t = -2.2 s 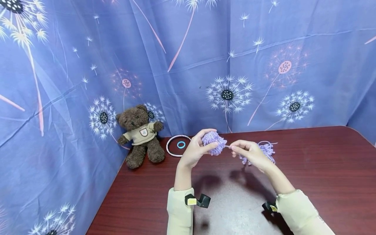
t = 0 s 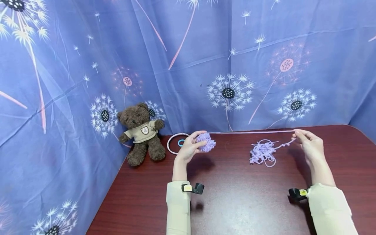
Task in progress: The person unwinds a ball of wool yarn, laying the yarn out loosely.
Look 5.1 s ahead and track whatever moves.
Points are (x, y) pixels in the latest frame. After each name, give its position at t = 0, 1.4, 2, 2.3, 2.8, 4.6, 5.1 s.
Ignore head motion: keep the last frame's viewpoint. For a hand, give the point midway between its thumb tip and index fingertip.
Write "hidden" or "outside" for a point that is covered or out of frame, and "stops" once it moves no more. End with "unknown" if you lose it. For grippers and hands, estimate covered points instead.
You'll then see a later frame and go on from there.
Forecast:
purple yarn ball: (205, 142) (216, 147) (203, 145) (198, 145) (191, 143) (197, 147) (204, 142)
left hand: (208, 137) (220, 142) (207, 140) (202, 140) (193, 139) (201, 143) (207, 137)
right hand: (297, 131) (232, 138) (260, 129) (276, 127) (294, 126) (293, 131) (231, 138)

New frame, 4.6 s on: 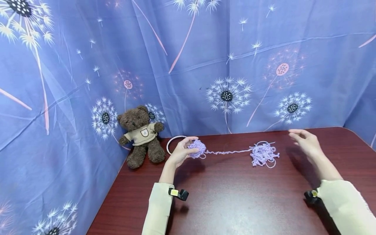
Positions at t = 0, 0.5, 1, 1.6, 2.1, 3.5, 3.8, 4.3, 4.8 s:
purple yarn ball: (197, 149) (204, 144) (201, 142) (199, 146) (200, 149) (192, 143) (200, 143) (214, 140) (205, 145)
left hand: (200, 144) (206, 138) (202, 136) (200, 140) (204, 145) (192, 139) (200, 138) (212, 136) (205, 140)
right hand: (289, 132) (230, 140) (216, 150) (246, 140) (266, 129) unknown

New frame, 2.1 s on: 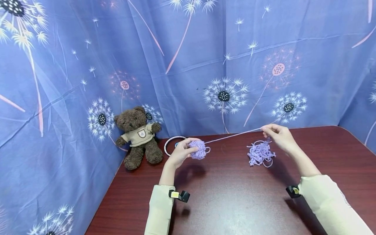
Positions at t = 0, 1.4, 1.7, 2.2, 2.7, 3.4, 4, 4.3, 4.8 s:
purple yarn ball: (197, 149) (190, 143) (197, 143) (212, 140) (202, 145) (196, 150) (183, 145) (178, 145) (171, 146)
left hand: (201, 145) (190, 139) (197, 138) (210, 136) (202, 141) (196, 144) (182, 141) (178, 141) (171, 143)

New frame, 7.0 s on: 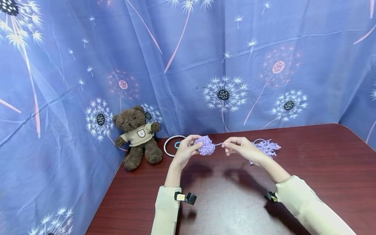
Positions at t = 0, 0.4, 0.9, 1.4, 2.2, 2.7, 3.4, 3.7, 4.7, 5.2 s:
purple yarn ball: (205, 146) (213, 147) (210, 150) (205, 147) (191, 143) (186, 145) (198, 145) (212, 147) (197, 138) (194, 140)
left hand: (205, 141) (217, 146) (218, 148) (210, 147) (195, 142) (189, 142) (201, 144) (214, 145) (199, 137) (196, 138)
right hand: (225, 146) (222, 142) (229, 135) (249, 125) (290, 122) (306, 127) (280, 134) (239, 142) (253, 141) (282, 133)

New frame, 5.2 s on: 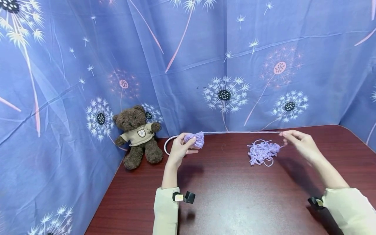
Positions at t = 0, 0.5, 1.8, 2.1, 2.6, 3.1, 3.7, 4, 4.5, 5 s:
purple yarn ball: (195, 140) (190, 139) (209, 143) (209, 144) (210, 147) (203, 141) (209, 139) (210, 139) (199, 138) (193, 140)
left hand: (197, 138) (193, 137) (211, 142) (211, 141) (209, 143) (204, 140) (203, 134) (207, 137) (198, 136) (192, 135)
right hand: (283, 134) (304, 135) (225, 142) (228, 142) (260, 128) (267, 131) (272, 136) (273, 135) (284, 131) (305, 128)

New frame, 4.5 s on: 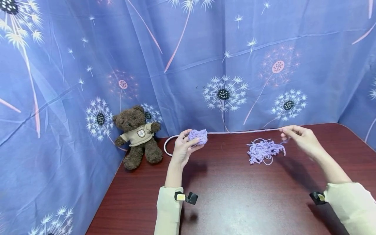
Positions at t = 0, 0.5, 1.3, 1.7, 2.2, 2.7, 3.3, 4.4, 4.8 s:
purple yarn ball: (198, 137) (193, 139) (174, 133) (176, 134) (185, 136) (192, 137) (210, 142) (212, 160) (214, 165)
left hand: (197, 135) (191, 134) (172, 133) (173, 133) (181, 135) (188, 135) (206, 140) (216, 148) (220, 153)
right hand: (283, 130) (304, 126) (317, 131) (319, 131) (306, 134) (293, 131) (217, 147) (231, 131) (232, 132)

